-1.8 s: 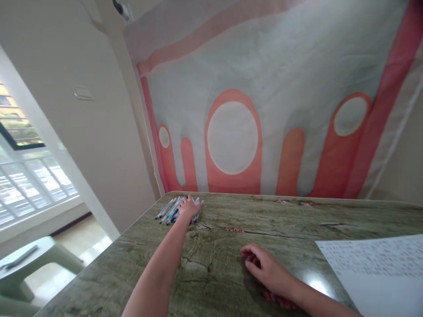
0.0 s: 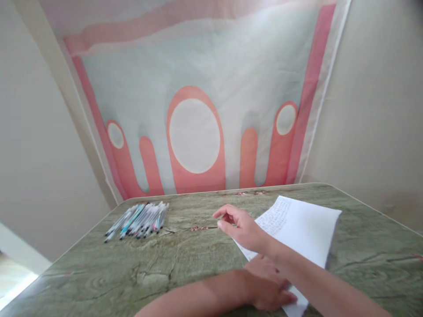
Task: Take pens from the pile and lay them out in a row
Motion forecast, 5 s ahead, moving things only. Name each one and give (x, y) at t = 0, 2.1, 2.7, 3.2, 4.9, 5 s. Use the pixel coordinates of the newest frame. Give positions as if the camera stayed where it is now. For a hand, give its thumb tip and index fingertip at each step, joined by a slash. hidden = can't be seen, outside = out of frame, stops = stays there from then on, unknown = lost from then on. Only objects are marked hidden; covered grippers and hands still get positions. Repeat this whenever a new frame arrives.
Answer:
translucent pen barrel: hidden hidden (234, 213) (244, 223) (244, 226) (245, 229)
clear pen cap: hidden hidden (236, 200) (245, 207) (252, 200) (256, 199)
right hand: (220, 225)/(215, 220) (227, 235)/(221, 237) (246, 200)/(244, 201) (245, 202)/(243, 207) (252, 196)/(251, 200) (254, 194)/(254, 196)

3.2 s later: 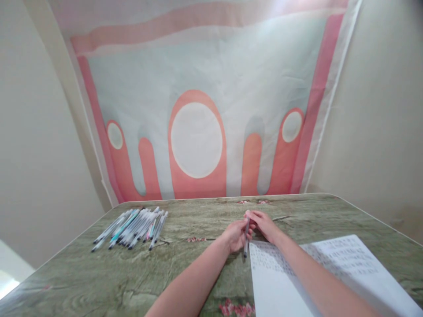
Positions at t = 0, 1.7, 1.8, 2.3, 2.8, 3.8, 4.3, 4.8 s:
translucent pen barrel: (247, 237) (247, 241) (248, 244) (247, 243) (248, 242) (255, 233) stops
clear pen cap: (248, 218) (256, 210) (260, 209) (259, 205) (263, 208) stops
left hand: (248, 219)/(252, 222) (253, 228)/(255, 231) (254, 229)/(256, 234) (253, 229)/(255, 234) (252, 227)/(256, 233) (255, 219)/(260, 219) stops
right hand: (249, 213)/(246, 218) (256, 206)/(255, 210) (257, 203)/(258, 206) (260, 205)/(259, 206) (264, 208)/(261, 202) (265, 208)/(260, 202) (265, 208)/(260, 202) (262, 200)/(260, 202)

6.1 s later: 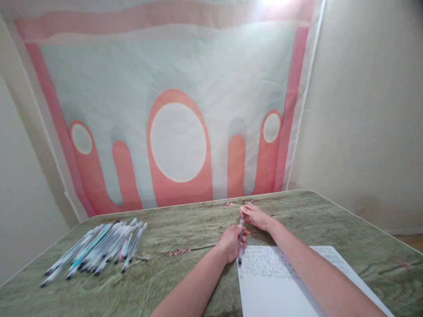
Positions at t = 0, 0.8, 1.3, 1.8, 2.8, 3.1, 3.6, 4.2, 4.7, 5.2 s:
translucent pen barrel: (241, 240) (240, 242) (241, 241) (237, 234) (219, 214) stops
left hand: (242, 226)/(244, 228) (242, 224)/(243, 228) (242, 225)/(243, 228) (234, 219)/(236, 220) (223, 214)/(221, 212) (222, 214)/(220, 215) stops
right hand: (241, 209)/(242, 215) (252, 208)/(252, 211) (253, 209)/(252, 209) (247, 206)/(246, 207) (233, 224)/(235, 231) (234, 216)/(234, 226) (234, 219)/(236, 224) (234, 216)/(235, 226) (232, 221)/(236, 228) (232, 223)/(235, 225)

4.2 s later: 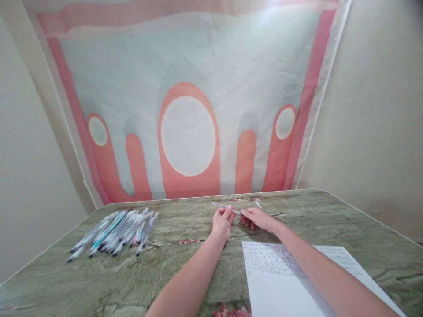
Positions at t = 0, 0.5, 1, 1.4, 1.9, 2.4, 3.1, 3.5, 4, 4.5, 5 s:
translucent pen barrel: (227, 209) (228, 209) (227, 209) (226, 210) (221, 207) (218, 208) (221, 207) (223, 206) (225, 207) (239, 214) (244, 217)
black ink refill: hidden hidden hidden hidden (239, 213) (277, 214) (267, 211) stops
left hand: (230, 207)/(226, 211) (230, 208)/(226, 211) (230, 207)/(226, 211) (229, 206)/(226, 210) (224, 205)/(223, 209) (219, 205)/(220, 208) (222, 204)/(223, 208) (224, 204)/(225, 208) (227, 204)/(228, 208) (243, 212)/(242, 217) (250, 219)/(245, 221)
right hand: (242, 210)/(243, 220) (240, 215)/(244, 222) (240, 217)/(243, 219) (241, 217)/(243, 217) (244, 217)/(245, 219) (278, 211)/(283, 213) (276, 225)/(279, 223) (268, 212)/(271, 214) (266, 213)/(269, 216) (259, 206)/(262, 210) (245, 210)/(246, 214)

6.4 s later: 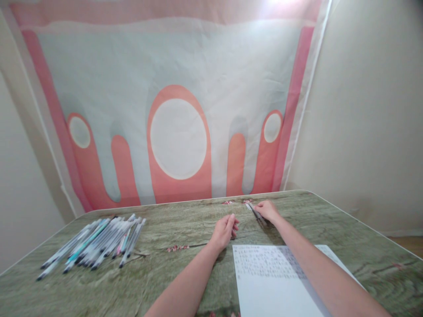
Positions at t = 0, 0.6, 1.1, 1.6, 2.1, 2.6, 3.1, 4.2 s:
translucent pen barrel: (260, 215) (259, 212) hidden hidden hidden (249, 219) stops
translucent pen with black end: hidden hidden hidden hidden hidden hidden (128, 252) (229, 238)
left hand: (233, 217)/(239, 224) (233, 217)/(239, 225) (233, 217)/(239, 224) (233, 217)/(238, 224) (230, 214)/(236, 222) (203, 216)/(200, 213) (145, 224)/(142, 224) (235, 218)/(239, 225)
right hand: (254, 208)/(257, 212) (255, 204)/(255, 206) (249, 208)/(247, 208) (251, 210)/(250, 210) (251, 208)/(252, 209) (252, 206)/(251, 205) (244, 214)/(241, 213) (237, 212)/(235, 217)

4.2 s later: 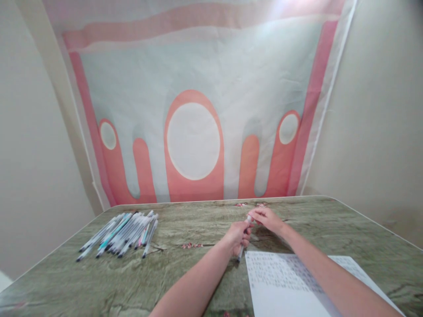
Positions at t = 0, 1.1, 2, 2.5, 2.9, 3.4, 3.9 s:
clear pen cap: (249, 219) (251, 218) (257, 211) stops
left hand: (249, 220)/(253, 227) (248, 220)/(253, 227) (251, 227)/(253, 230) (252, 227)/(254, 230) (250, 226)/(254, 228) (253, 225)/(257, 230) (253, 227)/(256, 235)
right hand: (251, 214)/(249, 219) (252, 211)/(251, 216) (257, 206)/(256, 208) (259, 214)/(255, 209) (255, 211)/(253, 208) (250, 219)/(251, 224) (250, 220)/(252, 226)

